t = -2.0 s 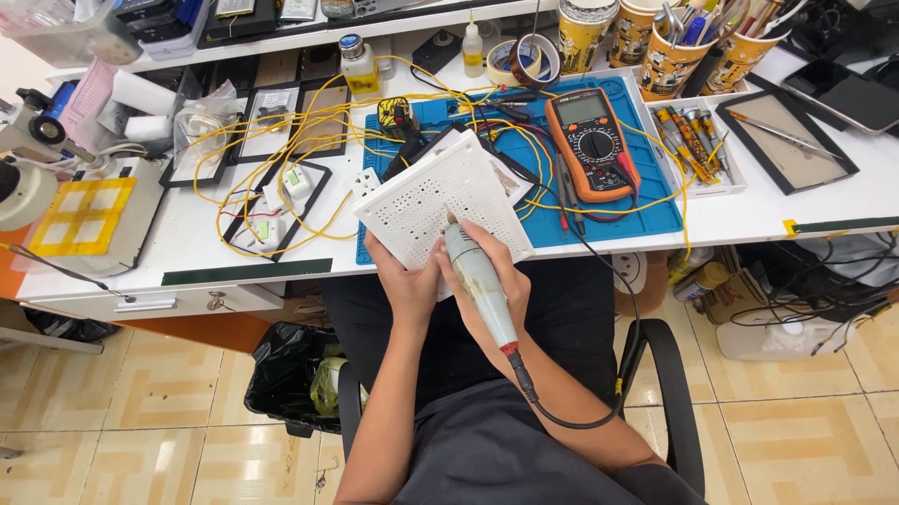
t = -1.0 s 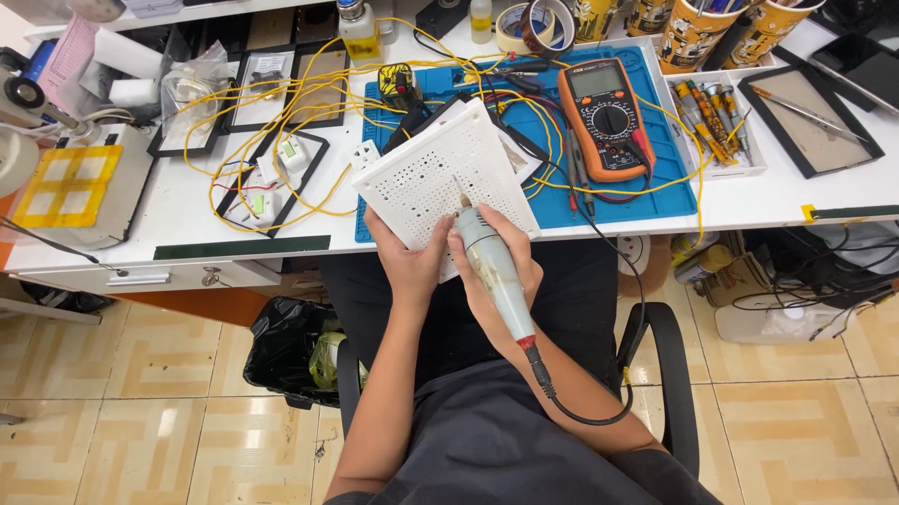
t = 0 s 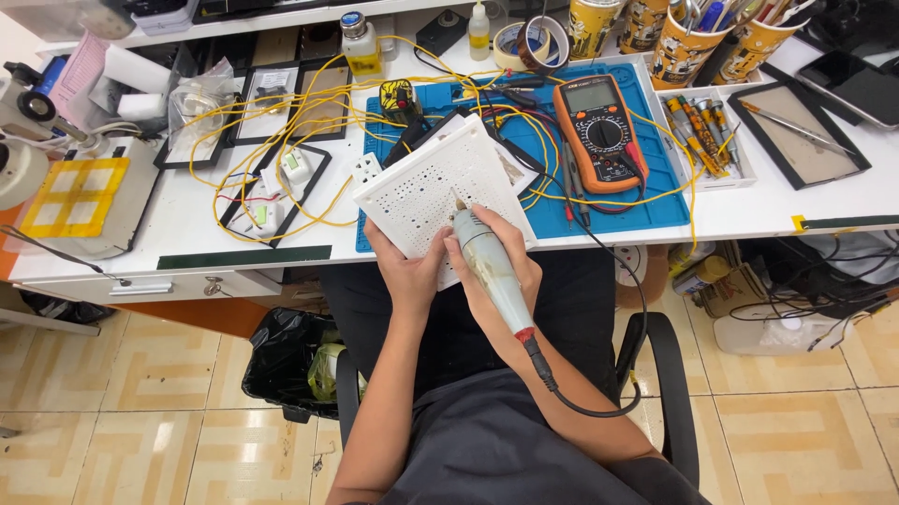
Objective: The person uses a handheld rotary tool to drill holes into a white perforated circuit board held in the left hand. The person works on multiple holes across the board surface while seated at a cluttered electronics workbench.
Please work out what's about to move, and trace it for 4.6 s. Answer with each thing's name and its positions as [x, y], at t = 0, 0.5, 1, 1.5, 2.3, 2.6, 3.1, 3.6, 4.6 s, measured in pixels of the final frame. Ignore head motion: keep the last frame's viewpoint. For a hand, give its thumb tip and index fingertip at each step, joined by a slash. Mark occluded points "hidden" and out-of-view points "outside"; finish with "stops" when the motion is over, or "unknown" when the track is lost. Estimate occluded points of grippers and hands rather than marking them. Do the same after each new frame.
white perforated board: [445, 199] [445, 200] [445, 199] [446, 200] [444, 200] [445, 201] [445, 200] [442, 199] [429, 153]
gray corded rotary tool: [493, 269] [492, 269] [492, 269] [493, 272] [502, 272] [500, 272] [501, 261] [511, 226] [535, 180]
left hand: [451, 230]/[381, 202] [450, 229]/[381, 201] [449, 229]/[381, 201] [450, 229]/[382, 201] [451, 228]/[381, 199] [451, 229]/[381, 199] [450, 230]/[381, 201] [449, 221]/[381, 190] [422, 184]/[366, 142]
right hand: [446, 240]/[477, 209] [445, 241]/[476, 209] [448, 241]/[474, 211] [449, 241]/[476, 212] [456, 241]/[487, 214] [454, 242]/[485, 214] [452, 233]/[482, 202] [460, 215]/[483, 175] [476, 168]/[498, 132]

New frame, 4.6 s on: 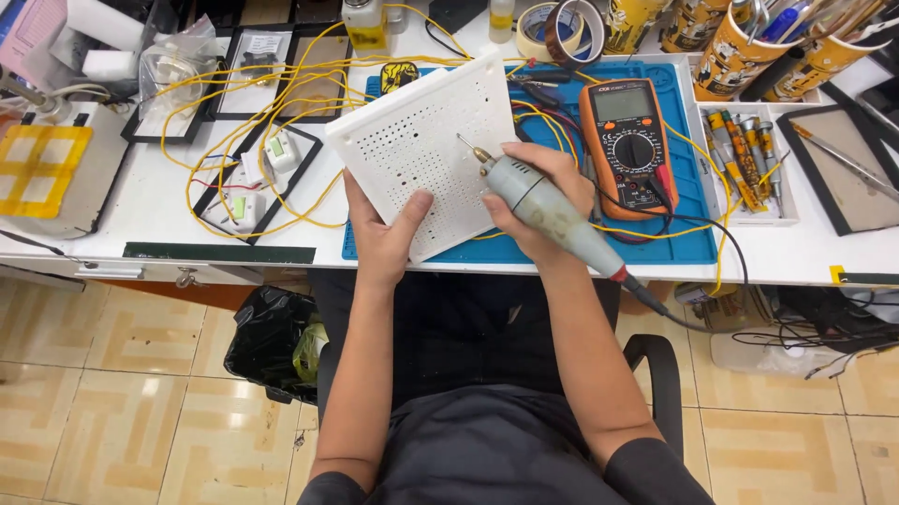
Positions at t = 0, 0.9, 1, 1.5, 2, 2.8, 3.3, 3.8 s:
gray corded rotary tool: [549, 213] [553, 246] [563, 249] [562, 240] [561, 244] [552, 244] stops
left hand: [419, 193]/[358, 140] [436, 202]/[380, 147] [432, 197]/[376, 142] [434, 198]/[383, 145] [436, 201]/[386, 147] [438, 202]/[390, 148] [436, 203]/[389, 149] [438, 206]/[397, 160]
right hand: [482, 191]/[512, 150] [494, 213]/[515, 171] [503, 213]/[520, 169] [504, 205]/[521, 167] [498, 205]/[519, 165] stops

